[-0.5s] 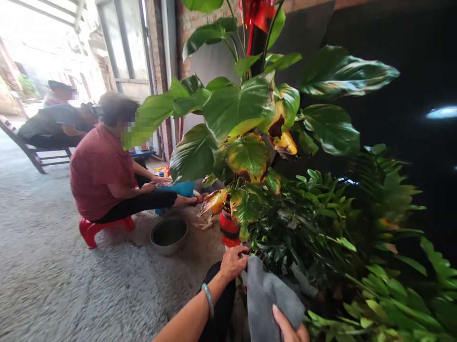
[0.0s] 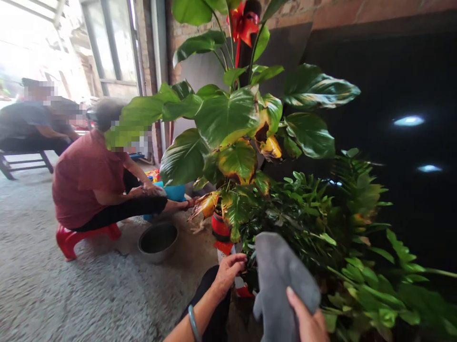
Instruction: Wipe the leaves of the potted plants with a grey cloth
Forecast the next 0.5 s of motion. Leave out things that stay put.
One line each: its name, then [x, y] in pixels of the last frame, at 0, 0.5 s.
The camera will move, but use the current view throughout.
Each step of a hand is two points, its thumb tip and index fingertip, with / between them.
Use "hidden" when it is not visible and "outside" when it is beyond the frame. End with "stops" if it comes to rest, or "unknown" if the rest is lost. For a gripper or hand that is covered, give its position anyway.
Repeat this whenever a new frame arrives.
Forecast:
grey cloth: [281, 283] [268, 314]
left hand: [243, 264]/[249, 260] [262, 293]/[267, 289]
right hand: [292, 290]/[292, 296] [263, 325]/[268, 312]

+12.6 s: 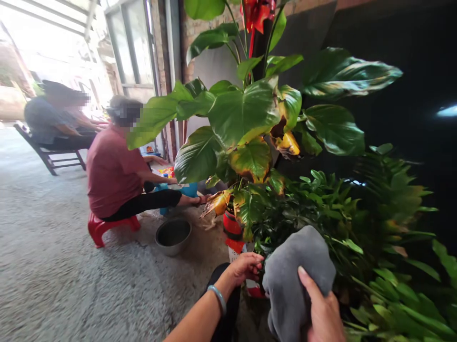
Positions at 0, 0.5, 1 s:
grey cloth: [296, 278] [293, 280] [307, 290]
right hand: [295, 266]/[293, 270] [294, 268]/[295, 273] [308, 279]/[307, 280]

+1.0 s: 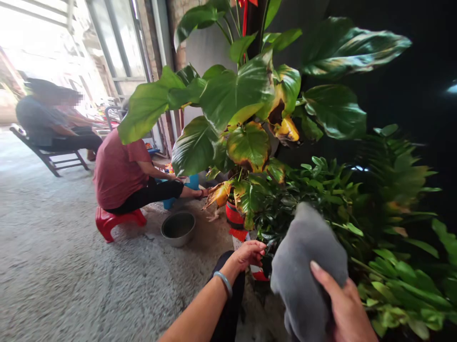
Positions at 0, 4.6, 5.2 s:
grey cloth: [307, 271] [303, 199] [284, 221]
left hand: [265, 248]/[263, 247] [306, 211]/[306, 204] [292, 218]/[292, 214]
right hand: [307, 260]/[308, 262] [306, 274]/[297, 280] [311, 277]/[302, 278]

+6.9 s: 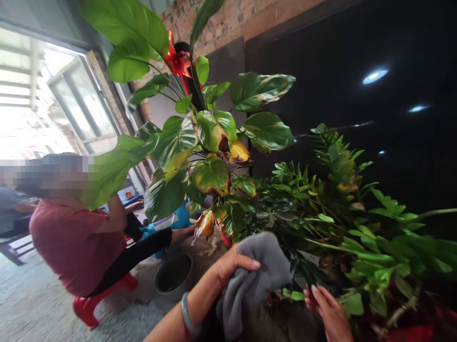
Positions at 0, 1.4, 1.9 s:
grey cloth: [256, 274] [241, 277] [236, 243]
left hand: [257, 264]/[265, 246] [241, 261]/[238, 255] [236, 240]/[235, 235]

